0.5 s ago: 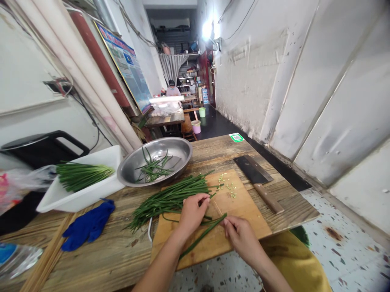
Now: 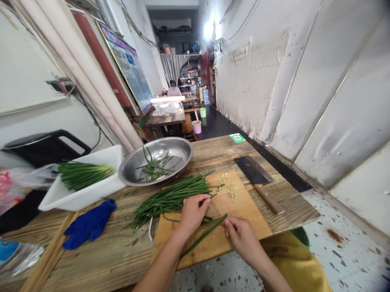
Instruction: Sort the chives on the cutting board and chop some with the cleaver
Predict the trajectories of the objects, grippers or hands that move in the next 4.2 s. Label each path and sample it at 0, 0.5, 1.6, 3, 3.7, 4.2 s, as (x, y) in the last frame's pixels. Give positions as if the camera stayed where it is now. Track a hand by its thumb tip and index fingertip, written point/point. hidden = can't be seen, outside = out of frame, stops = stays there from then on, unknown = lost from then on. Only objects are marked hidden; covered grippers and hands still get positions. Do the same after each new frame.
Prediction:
left hand: (209, 199)/(212, 198) (209, 200)/(213, 198) (207, 208)/(211, 209) (203, 215)/(206, 215) (208, 199)/(208, 201) (206, 196)/(210, 193)

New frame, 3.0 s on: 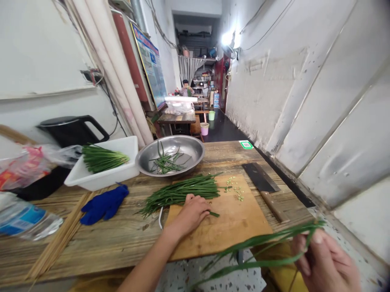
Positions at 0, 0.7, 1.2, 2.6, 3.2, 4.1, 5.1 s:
left hand: (211, 211)/(213, 212) (216, 198)/(216, 200) (214, 195)/(219, 192) (218, 191)/(218, 194) (216, 192)/(219, 194) (226, 204)/(232, 209) (214, 195)/(217, 196)

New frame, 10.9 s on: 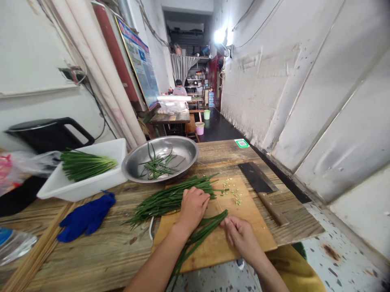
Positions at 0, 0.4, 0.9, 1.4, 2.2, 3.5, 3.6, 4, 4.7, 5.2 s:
left hand: (210, 198)/(212, 200) (210, 199)/(213, 200) (208, 198)/(212, 199) (209, 198)/(213, 199) (211, 200)/(215, 201) (192, 199)/(193, 203) (190, 202)/(191, 206) (208, 204)/(206, 207) (212, 200)/(214, 203) (212, 200)/(216, 198)

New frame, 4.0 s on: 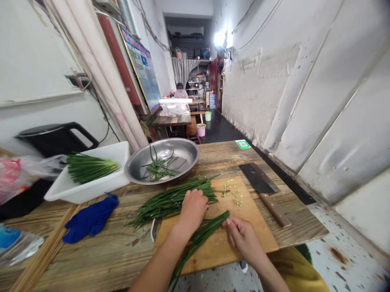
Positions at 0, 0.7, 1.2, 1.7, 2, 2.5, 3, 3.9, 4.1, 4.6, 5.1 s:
left hand: (209, 206)/(207, 208) (212, 201)/(215, 204) (213, 201)/(217, 199) (214, 199)/(215, 199) (211, 196)/(212, 195) (212, 198)/(215, 198) (212, 200)/(215, 200) (213, 201)/(217, 202) (215, 203)/(219, 203) (205, 200)/(208, 202) (207, 198)/(206, 203)

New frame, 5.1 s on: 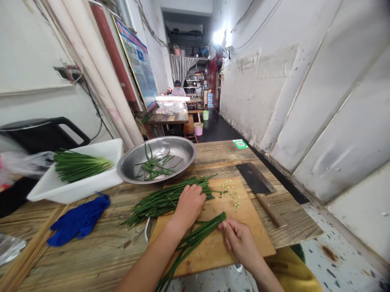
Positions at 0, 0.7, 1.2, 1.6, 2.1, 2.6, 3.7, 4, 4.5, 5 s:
left hand: (203, 198)/(203, 203) (210, 201)/(214, 198) (209, 199)/(212, 201) (208, 199)/(211, 201) (208, 199)/(211, 200) (208, 199)/(212, 200) (209, 200)/(213, 199) (211, 201)/(215, 200) (213, 205)/(218, 205) (204, 203)/(208, 203)

